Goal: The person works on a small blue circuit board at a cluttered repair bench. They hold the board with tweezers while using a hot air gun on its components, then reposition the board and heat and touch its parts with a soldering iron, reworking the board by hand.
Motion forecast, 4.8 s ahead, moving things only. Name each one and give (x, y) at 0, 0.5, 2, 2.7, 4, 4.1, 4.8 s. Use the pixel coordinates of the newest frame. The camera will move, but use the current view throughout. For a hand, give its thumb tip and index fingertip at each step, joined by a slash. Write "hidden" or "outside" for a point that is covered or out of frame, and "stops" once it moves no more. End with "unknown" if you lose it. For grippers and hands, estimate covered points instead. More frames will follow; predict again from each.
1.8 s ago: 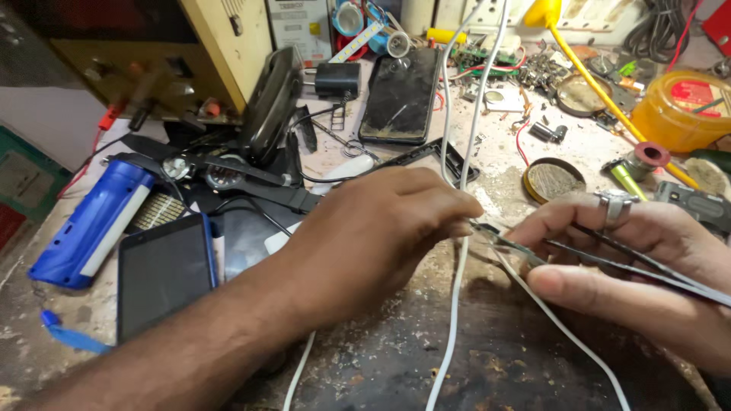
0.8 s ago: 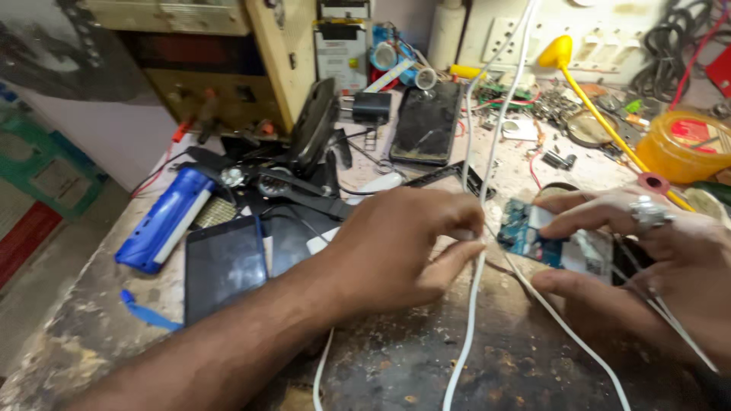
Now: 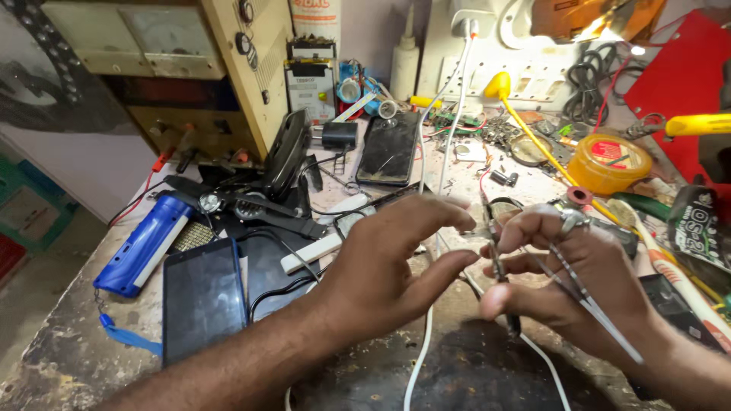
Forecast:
small blue circuit board: (499, 268) (525, 256) (486, 250) (466, 254) (465, 247) (459, 247) (535, 246)
black metal tweezers: (585, 297) (602, 313) (567, 315) (553, 313) (563, 276) (569, 269) (615, 208)
left hand: (471, 261)/(469, 219) (524, 259)/(527, 235) (476, 232)/(489, 240) (457, 225)/(465, 241) (448, 229)/(459, 218) (443, 222)/(458, 219) (439, 254)/(437, 249)
right hand: (490, 300)/(506, 256) (524, 283)/(542, 237) (484, 273)/(519, 256) (471, 278)/(498, 269) (483, 257)/(502, 238) (482, 250)/(497, 238) (529, 213)/(541, 207)

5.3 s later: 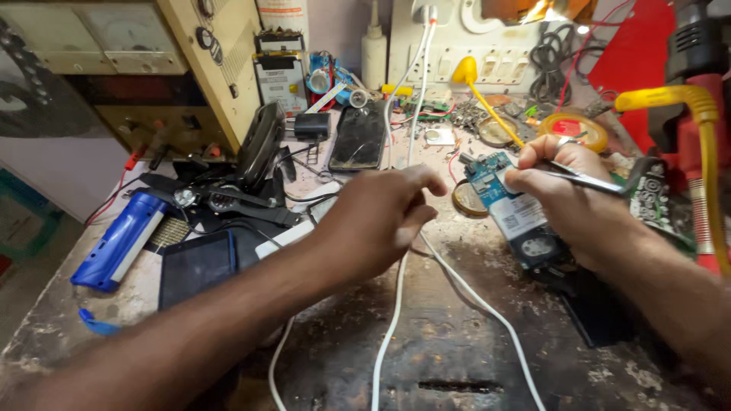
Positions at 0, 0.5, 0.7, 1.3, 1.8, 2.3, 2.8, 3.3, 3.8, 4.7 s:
small blue circuit board: (513, 210) (518, 216) (514, 213) (490, 290) (416, 319) (471, 319) (447, 303) (425, 292) stops
black metal tweezers: (580, 178) (600, 191) (606, 189) (617, 352) (498, 404) (521, 333) (465, 344) (433, 366) (353, 297) (211, 173)
white charging cable: (405, 253) (421, 253) (408, 265) (320, 380) (125, 287) (171, 304) (205, 277) (151, 273) stops
left hand: (426, 214)/(429, 202) (481, 270)/(460, 260) (452, 316)/(405, 296) outside (111, 356)/(66, 367) (260, 352)/(286, 345) (236, 303)/(249, 286) (354, 344)/(372, 231) (315, 326)/(341, 230) (227, 177)/(255, 168)
right hand: (508, 175)/(518, 168) (530, 179)/(544, 172) (525, 186)/(539, 179) (506, 314)/(530, 307) (422, 362)/(449, 348) (426, 316)/(446, 311) (407, 306)/(427, 299) (380, 349)/(402, 300) (385, 300)/(388, 270) (672, 387)/(720, 366)

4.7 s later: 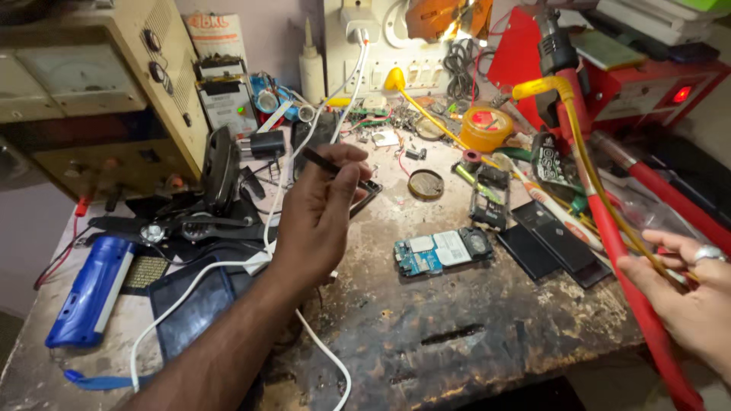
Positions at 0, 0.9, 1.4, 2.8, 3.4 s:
black metal tweezers: (333, 170) (333, 197) (338, 184) (337, 167) (383, 176)
red and black hot air gun: (563, 71) (563, 71) (566, 89) (567, 112) (510, 136)
left hand: (353, 170)/(364, 162) (349, 199)/(355, 169) (359, 197)/(361, 176) (348, 173)/(345, 166) (397, 192)/(393, 175)
right hand: (628, 259)/(648, 241) (635, 156)/(575, 171) (627, 128)/(586, 106) (571, 108)/(547, 120) (502, 133)/(483, 133)

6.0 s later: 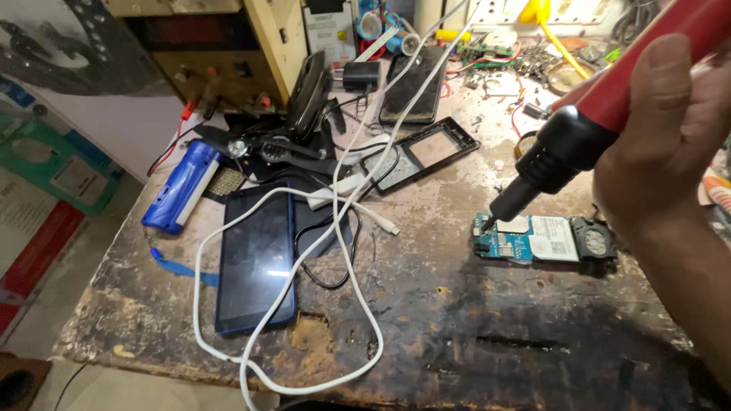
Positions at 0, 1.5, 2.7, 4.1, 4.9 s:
black metal tweezers: hidden (399, 178) (404, 184) (401, 200) (404, 201)
red and black hot air gun: (605, 105) (616, 108) (596, 103) (578, 109) (567, 110)
right hand: (658, 77)/(667, 46) (671, 72)/(657, 67) (652, 68)/(648, 48) (641, 82)/(612, 80) (620, 91)/(591, 104)

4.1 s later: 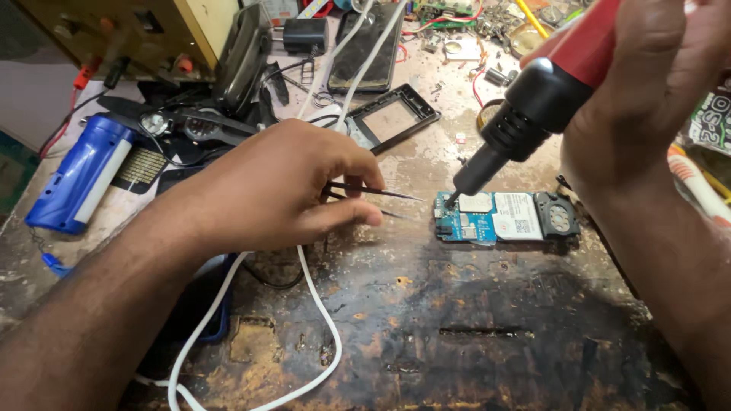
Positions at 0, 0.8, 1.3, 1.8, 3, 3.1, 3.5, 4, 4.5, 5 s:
black metal tweezers: (354, 193) (359, 194) (370, 196) (374, 197) (373, 194) (374, 193) (373, 195) (367, 197) stops
red and black hot air gun: (565, 75) (551, 78) (558, 80) (565, 79) (555, 81) stops
left hand: (379, 222)/(375, 189) (374, 216)/(373, 191) (378, 216)/(383, 191) (389, 216)/(389, 192) (375, 207)/(380, 195) (374, 207)/(379, 194) (374, 211)/(378, 197) stops
right hand: (650, 38)/(605, 39) (622, 51)/(576, 70) (621, 60)/(580, 75) (637, 59)/(596, 70) (604, 67)/(581, 66) (605, 66)/(581, 66) (604, 65)/(586, 61) (598, 68)/(584, 59) (602, 65)/(591, 52) (604, 66)/(598, 50)

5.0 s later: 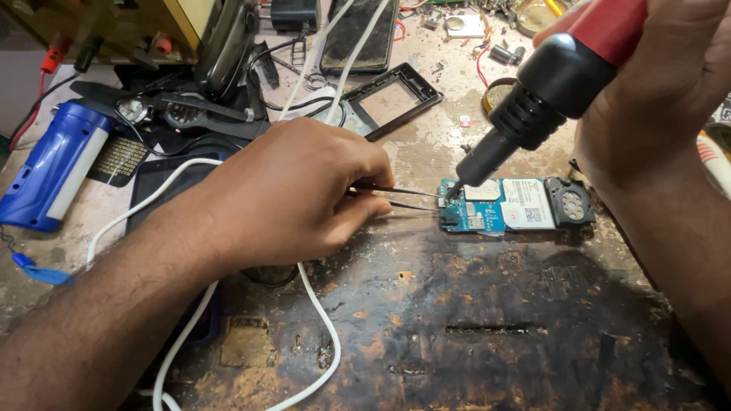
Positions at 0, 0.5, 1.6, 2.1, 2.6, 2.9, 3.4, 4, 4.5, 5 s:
black metal tweezers: (372, 193) (372, 195) (366, 193) (367, 192) (367, 191) (365, 190) (363, 192) (359, 196) (353, 208) (347, 213)
red and black hot air gun: (586, 51) (584, 54) (580, 52) (579, 52) (579, 51) (580, 49) (578, 48) (588, 47) (653, 10) (647, 15)
left hand: (380, 210)/(379, 193) (379, 213)/(379, 197) (376, 214)/(372, 197) (378, 210)/(376, 193) (378, 210)/(372, 196) (377, 208)/(372, 192) (374, 211)/(367, 195) (370, 216)/(362, 197) (359, 234)/(358, 208) (353, 237)/(348, 213)
right hand: (658, 30)/(643, 13) (649, 34)/(640, 11) (632, 33)/outside (637, 34)/outside (634, 31)/outside (635, 28)/outside (632, 27)/outside (698, 1)/outside outside outside

